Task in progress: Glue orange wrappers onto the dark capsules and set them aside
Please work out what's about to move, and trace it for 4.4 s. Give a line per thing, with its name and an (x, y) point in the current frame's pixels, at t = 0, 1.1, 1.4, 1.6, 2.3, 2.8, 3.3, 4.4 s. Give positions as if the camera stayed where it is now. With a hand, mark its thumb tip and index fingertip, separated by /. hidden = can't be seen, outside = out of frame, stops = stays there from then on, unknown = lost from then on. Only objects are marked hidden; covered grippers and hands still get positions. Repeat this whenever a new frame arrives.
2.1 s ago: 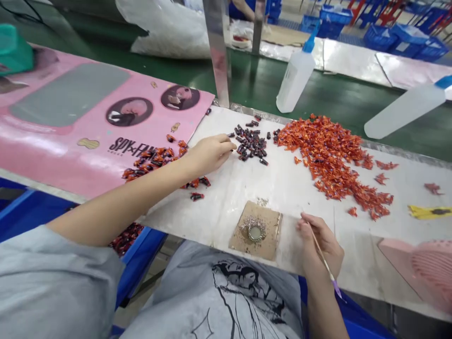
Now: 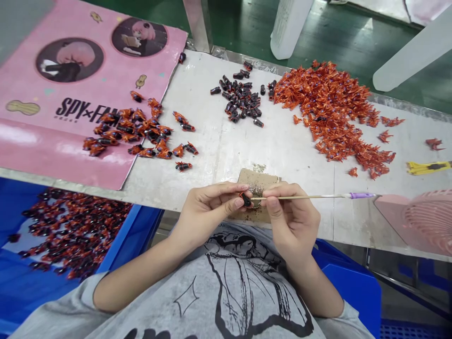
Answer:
wooden glue stick with purple end: (313, 197) (307, 190) (385, 223) (343, 173) (364, 194) (371, 180) hidden (368, 241)
dark capsule: (246, 201) (249, 202) (245, 199) (247, 194) (293, 158) (302, 143) (333, 163) hidden
orange wrapper: hidden hidden hidden hidden (314, 162) (326, 144) (351, 162) hidden
left hand: (252, 201)/(248, 188) (254, 205)/(251, 193) (249, 198)/(248, 188) (250, 193)/(250, 183) (317, 154)/(297, 146) (313, 143)/(310, 131) (336, 166)/(374, 163) (359, 179)/(315, 212)
right hand: (269, 193)/(261, 197) (262, 189)/(259, 196) (339, 177)/(321, 171) (323, 138)/(324, 140) (312, 166)/(317, 162) (328, 155)/(335, 135) unknown

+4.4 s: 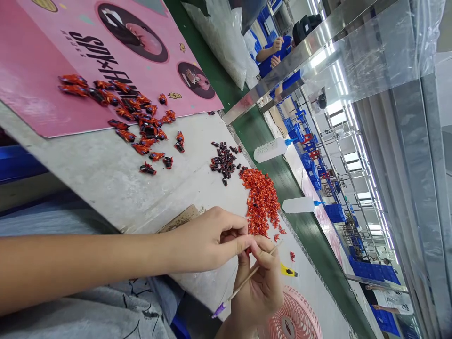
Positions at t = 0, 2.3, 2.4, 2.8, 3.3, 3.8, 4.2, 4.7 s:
wooden glue stick with purple end: (247, 279) hidden hidden (211, 254) (206, 252) (238, 269) (218, 257) (216, 248)
dark capsule: hidden (186, 178) (190, 191) (190, 214) (189, 217) hidden hidden hidden
orange wrapper: hidden (192, 182) (195, 196) (199, 219) (195, 221) hidden hidden hidden
left hand: (258, 243)/(235, 254) (196, 177)/(184, 181) (200, 190)/(189, 193) (201, 216)/(187, 221) (199, 214)/(181, 219) (191, 149)/(189, 149) (213, 164)/(215, 169) (209, 182)/(200, 175)

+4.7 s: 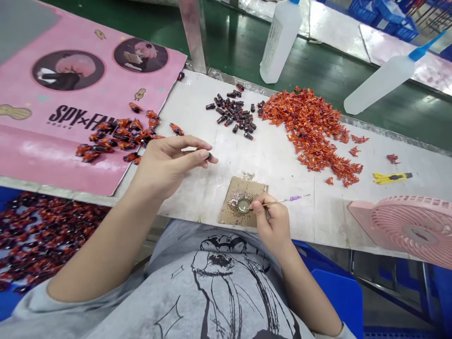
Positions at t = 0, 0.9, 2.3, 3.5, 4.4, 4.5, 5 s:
wooden glue stick with purple end: (279, 202) (292, 209) (288, 208) (292, 215) (307, 162) (308, 163) (327, 167)
dark capsule: (209, 156) (233, 209) (238, 211) (239, 214) (238, 210) (238, 209) (224, 190)
left hand: (216, 149)/(206, 148) (242, 207)/(237, 197) (245, 211)/(240, 203) (246, 213)/(243, 206) (243, 206)/(241, 203) (241, 204)/(242, 202) (223, 186)/(229, 182)
right hand: (253, 198)/(249, 213) (256, 202)/(247, 210) (258, 202)/(246, 207) (261, 208)/(247, 213) (298, 157)/(295, 158) (299, 154)/(295, 157) (323, 151)/(322, 149)

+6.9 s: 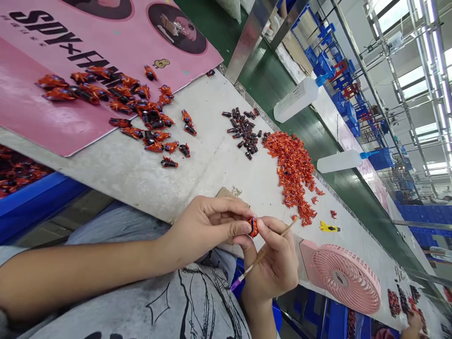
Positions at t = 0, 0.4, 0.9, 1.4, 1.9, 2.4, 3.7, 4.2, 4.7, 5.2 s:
wooden glue stick with purple end: (263, 254) (259, 265) (272, 263) (273, 280) (276, 277) (269, 267) (274, 255) (259, 245) (258, 237) (276, 244)
dark capsule: (251, 227) (245, 237) (252, 235) (250, 256) (250, 261) (247, 246) hidden hidden hidden hidden
orange wrapper: (255, 228) (250, 241) (257, 238) (259, 259) (260, 264) (254, 248) hidden hidden hidden hidden
dark capsule: hidden hidden hidden hidden hidden hidden hidden (210, 176) (217, 197) (224, 219)
left hand: (258, 233)/(254, 218) (253, 229)/(251, 243) (257, 237)/(253, 228) (251, 260)/(262, 273) (255, 270)/(252, 276) (248, 245)/(247, 254) (246, 134)/(243, 133) (222, 175)/(222, 173) (223, 205)/(224, 194) (231, 222)/(227, 210)
right hand: (239, 230)/(256, 224) (248, 236)/(247, 230) (257, 236)/(257, 231) (247, 278)/(246, 254) (251, 288)/(250, 269) (242, 270)/(246, 244) (285, 245)/(265, 219) (251, 225)/(229, 228) (251, 220)/(226, 227) (257, 227)/(238, 228)

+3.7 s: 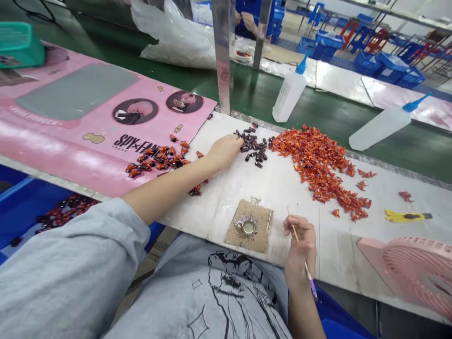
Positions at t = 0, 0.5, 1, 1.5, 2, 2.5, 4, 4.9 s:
wooden glue stick with purple end: (302, 254) (282, 246) (279, 238) (289, 239) (283, 239) (286, 235) (285, 230) (303, 198)
dark capsule: hidden (220, 191) (228, 206) (238, 224) (238, 223) (240, 226) (239, 230) (236, 224)
left hand: (246, 146)/(244, 147) (230, 188)/(229, 186) (234, 212)/(233, 202) (243, 226)/(241, 216) (244, 225)/(242, 213) (246, 226)/(244, 219) (246, 230)/(246, 225) (244, 223)/(243, 220)
right hand: (308, 240)/(285, 219) (266, 226)/(251, 234) (262, 220)/(249, 234) (262, 224)/(250, 230) (254, 224)/(244, 231) (260, 226)/(254, 229) (269, 220)/(258, 225) (296, 181)/(293, 186)

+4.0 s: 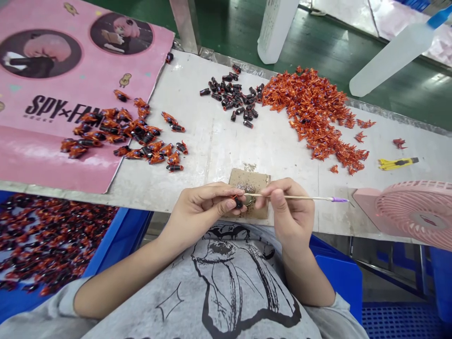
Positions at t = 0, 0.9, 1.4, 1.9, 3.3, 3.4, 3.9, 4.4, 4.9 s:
wooden glue stick with purple end: (297, 197) (308, 158) (301, 207) hidden (284, 225) (288, 224) (287, 230) (303, 212) (330, 211)
dark capsule: (239, 203) (234, 198) (260, 188) (258, 191) (258, 204) (262, 203) (259, 213) (233, 193) hidden
orange wrapper: hidden hidden (274, 184) hidden (264, 206) (270, 203) (266, 211) (242, 194) hidden
left hand: (247, 203)/(245, 197) (245, 196)/(241, 192) (266, 181)/(266, 180) (267, 192)/(266, 182) (264, 192)/(253, 213) (268, 196)/(256, 209) (262, 218)/(257, 228) (235, 182)/(244, 208) (196, 112)/(184, 118)
right hand: (276, 188)/(261, 196) (299, 138)/(295, 145) (276, 187)/(278, 183) unknown

